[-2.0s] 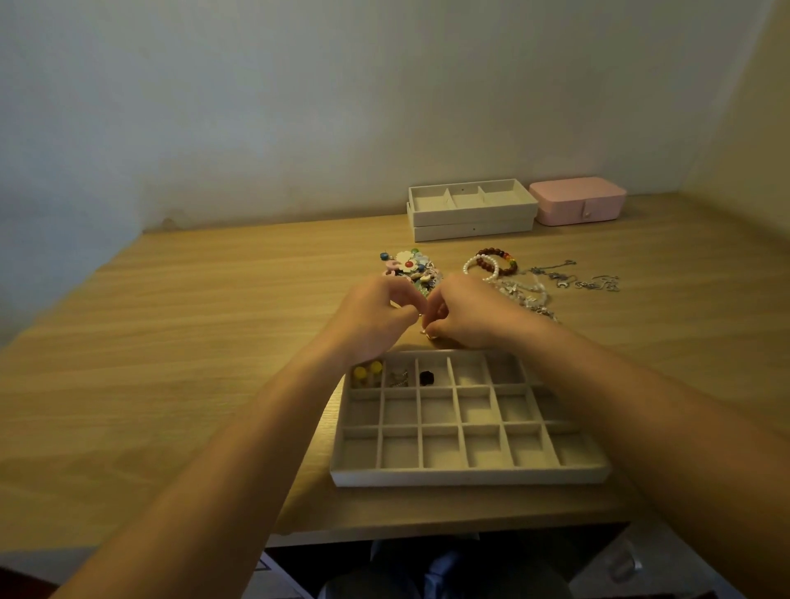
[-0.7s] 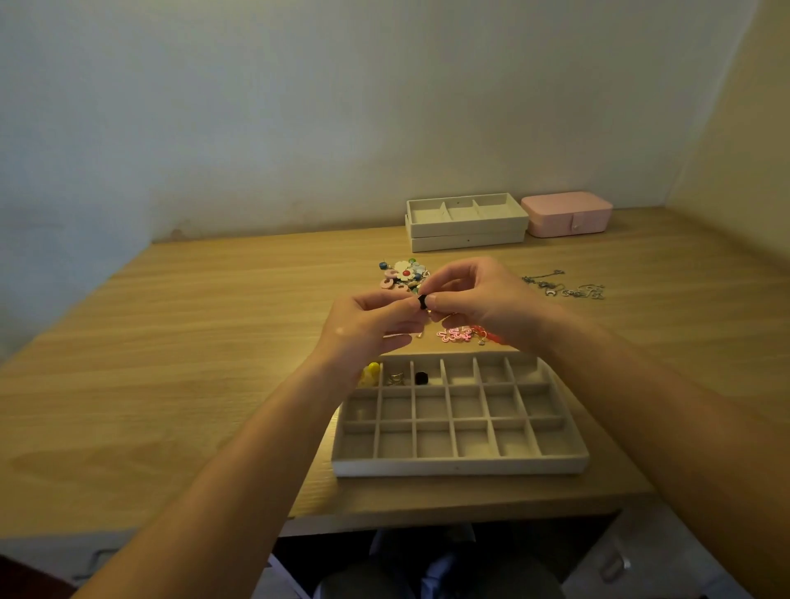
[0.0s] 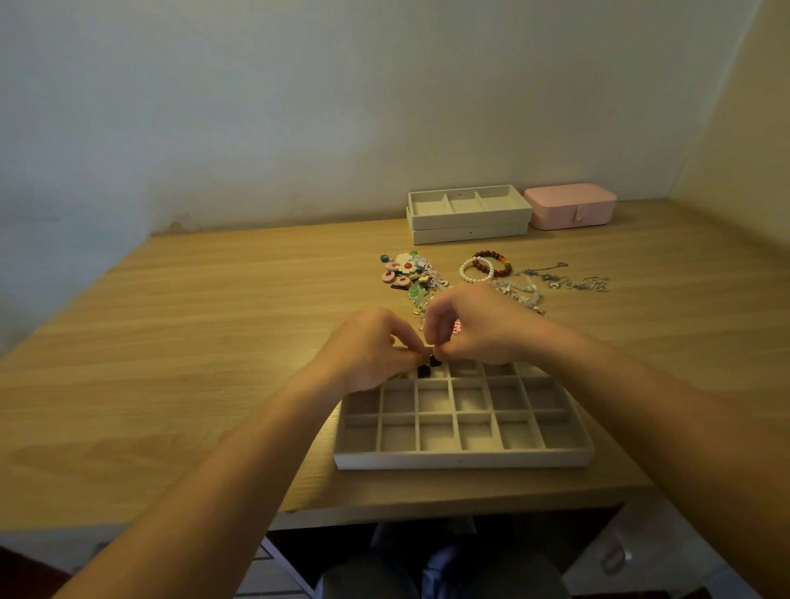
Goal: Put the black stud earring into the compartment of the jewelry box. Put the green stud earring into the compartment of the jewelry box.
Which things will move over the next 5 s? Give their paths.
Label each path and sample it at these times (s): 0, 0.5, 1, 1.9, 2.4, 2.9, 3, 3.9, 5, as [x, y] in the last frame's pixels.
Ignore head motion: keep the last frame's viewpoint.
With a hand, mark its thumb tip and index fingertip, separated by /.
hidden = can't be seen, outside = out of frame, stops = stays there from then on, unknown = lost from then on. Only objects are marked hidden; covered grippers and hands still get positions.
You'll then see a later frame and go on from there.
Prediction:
translucent green earring: [416, 294] [416, 294] [416, 294] [416, 294] [416, 294] [417, 289] [417, 288] [418, 279] [430, 266]
left hand: [433, 362]/[435, 358] [421, 363]/[429, 358] [420, 361]/[427, 358] [403, 316]/[419, 323] [396, 290]/[418, 276] [414, 295]/[417, 287] [413, 294]/[414, 290] [414, 265]/[415, 265] [431, 282]/[432, 268]
right hand: [437, 355]/[427, 346] [442, 352]/[429, 354] [439, 352]/[424, 357] [455, 286]/[442, 286] [455, 272]/[440, 273] [436, 270]/[423, 268] [437, 266]/[425, 265] [421, 281]/[421, 274] [438, 250]/[432, 241]

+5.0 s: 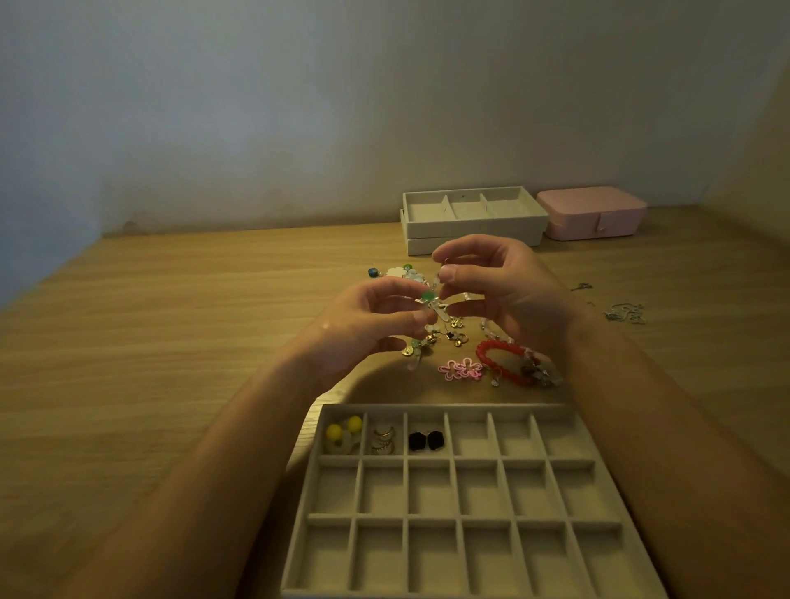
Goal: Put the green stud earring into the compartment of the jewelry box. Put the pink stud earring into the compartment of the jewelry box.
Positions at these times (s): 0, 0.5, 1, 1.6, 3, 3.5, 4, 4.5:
translucent green earring: [430, 296] [441, 286] [473, 358] [477, 421] [481, 437] stops
left hand: [431, 319]/[432, 296] [439, 306]/[441, 306] [451, 398]/[455, 375] [470, 431]/[471, 422] [457, 433]/[478, 440] [460, 427]/[480, 426] [404, 368]/[429, 376] [397, 311]/[411, 302]
right hand: [440, 273]/[433, 261] [452, 254]/[449, 250] [489, 338]/[485, 330] [475, 397]/[471, 391] [480, 406]/[462, 415] [497, 406]/[470, 430] [485, 357]/[460, 377] [451, 303]/[432, 305]

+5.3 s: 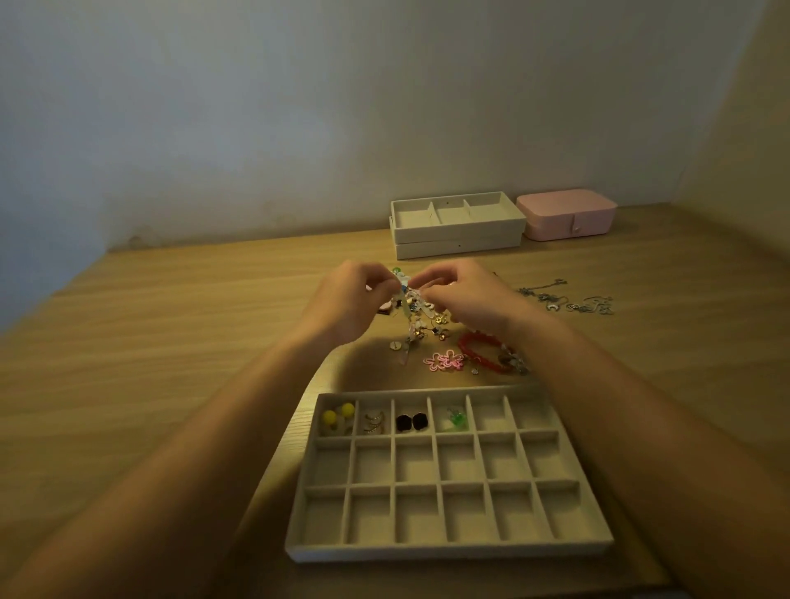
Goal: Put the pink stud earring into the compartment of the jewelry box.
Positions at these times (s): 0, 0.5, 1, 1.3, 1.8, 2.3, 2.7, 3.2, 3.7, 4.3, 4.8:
translucent green earring: [409, 300] [406, 291] [413, 303] [404, 310] [426, 319] [439, 342] [447, 387] [447, 408] stops
left hand: [394, 278]/[400, 287] [401, 276]/[413, 288] [397, 312]/[408, 299] [393, 312]/[395, 303] [410, 292]/[415, 291] [439, 326]/[431, 313] [445, 370]/[437, 350] [448, 388]/[449, 371] [445, 389]/[454, 385] [438, 390]/[442, 372] [436, 381]/[447, 378]
right hand: [420, 289]/[403, 284] [414, 288]/[406, 294] [430, 288]/[418, 302] [443, 308]/[433, 305] [444, 355]/[434, 331] [450, 363]/[435, 348] [462, 382]/[438, 384] [456, 408]/[449, 409] [453, 414]/[444, 412] [450, 409]/[446, 410] [458, 409]/[447, 413]

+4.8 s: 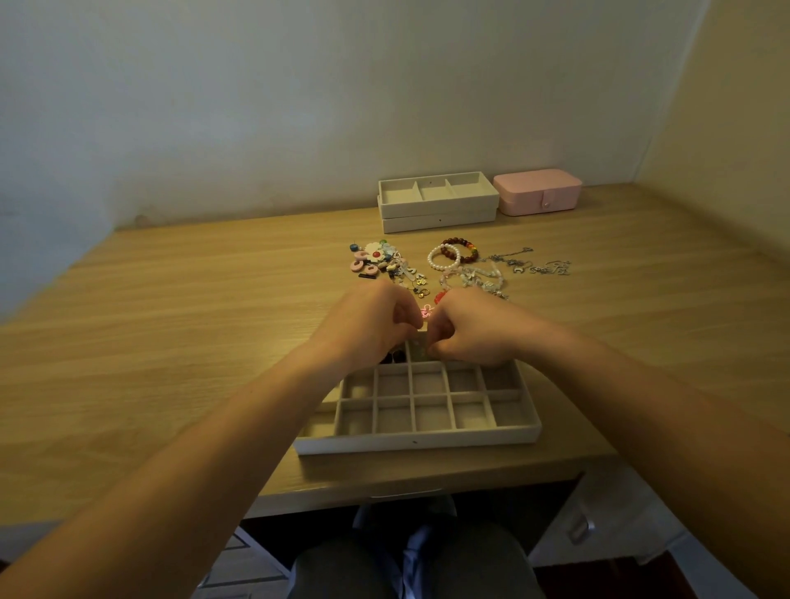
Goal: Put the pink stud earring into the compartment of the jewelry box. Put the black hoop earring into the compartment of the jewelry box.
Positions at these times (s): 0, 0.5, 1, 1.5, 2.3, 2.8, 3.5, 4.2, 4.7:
round black earring with metal motif: hidden hidden hidden hidden hidden [398, 279] [393, 257] [394, 262] [397, 252]
left hand: [411, 325]/[421, 323] [410, 325]/[422, 309] [394, 341]/[422, 339] [379, 309]/[398, 312] [402, 300]/[395, 293] [394, 279]/[394, 280] [388, 263]/[394, 253] [392, 259]/[391, 248] [388, 249]/[386, 241]
right hand: [430, 348]/[420, 352] [437, 318]/[421, 328] [433, 331]/[409, 341] [440, 287]/[424, 294] [411, 268]/[402, 267] [398, 276]/[390, 276] [401, 260]/[396, 256] [395, 269]/[393, 256] [399, 257]/[397, 249]

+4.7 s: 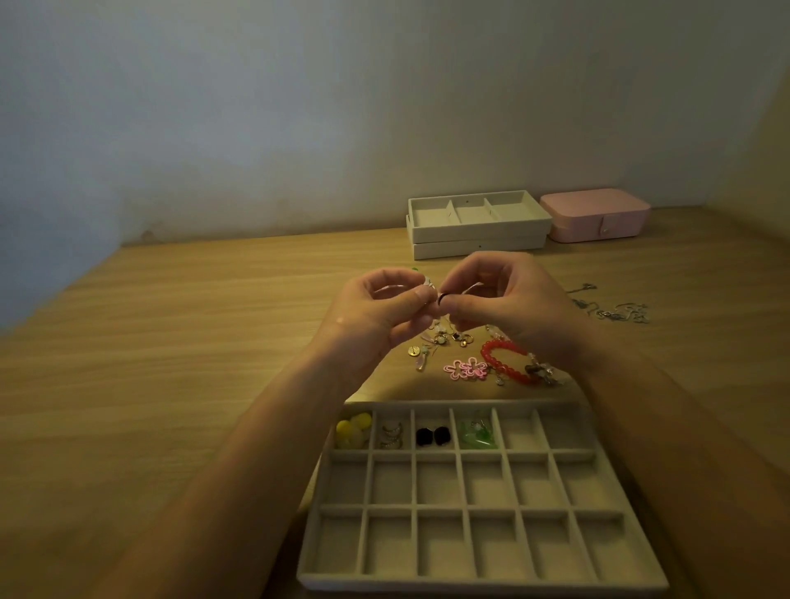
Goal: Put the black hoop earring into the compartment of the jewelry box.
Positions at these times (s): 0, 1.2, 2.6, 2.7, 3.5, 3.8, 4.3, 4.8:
round black earring with metal motif: [442, 299] [491, 410] [474, 429] stops
white jewelry tray with eighteen compartments: [463, 484] [426, 478] stops
left hand: [430, 295]/[426, 282] [455, 444]/[450, 386] [433, 409]/[474, 403] [431, 409]/[478, 409] [423, 362]/[445, 356] [408, 324]/[425, 323] [388, 329]/[399, 323] [376, 331]/[388, 323]
right hand: [443, 304]/[441, 293] [493, 404]/[485, 401] [490, 402]/[475, 394] [489, 405]/[475, 393] [501, 332]/[485, 328] [490, 307]/[472, 302] [448, 296]/[431, 288] [431, 317]/[412, 315]

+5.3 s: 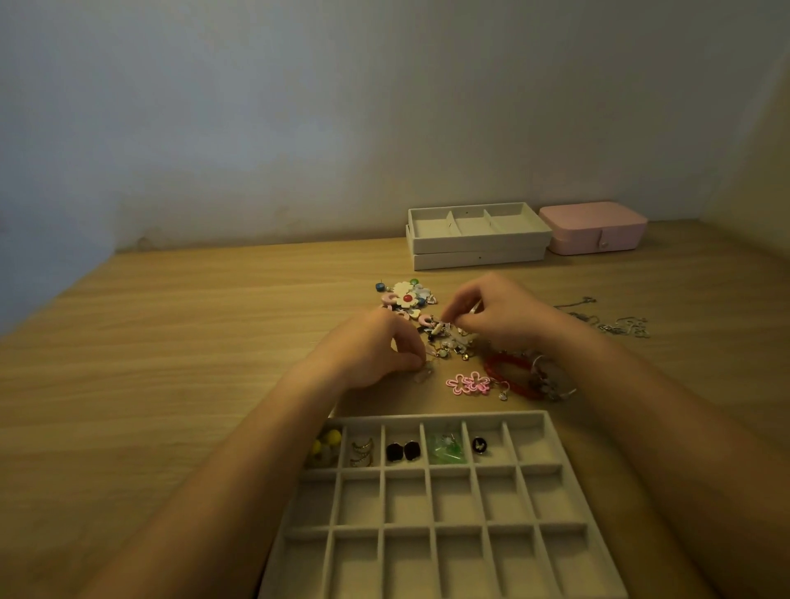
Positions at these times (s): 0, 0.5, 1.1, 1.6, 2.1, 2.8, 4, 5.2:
round black earring with metal motif: hidden [412, 315] [416, 319] [442, 309] [460, 329] [496, 407] [494, 441] [499, 449]
left hand: [421, 359]/[429, 355] [408, 318]/[418, 312] [418, 318]/[432, 316] [434, 325]/[442, 307] [456, 324]/[447, 309] [492, 401]/[478, 384] [445, 430]/[476, 417] [443, 427]/[474, 415]
right hand: [453, 318]/[437, 322] [426, 321]/[412, 315] [412, 313]/[416, 321] [444, 310]/[448, 321] [460, 331]/[468, 312] [490, 401]/[489, 404] [496, 430]/[465, 398] [501, 418]/[486, 404]

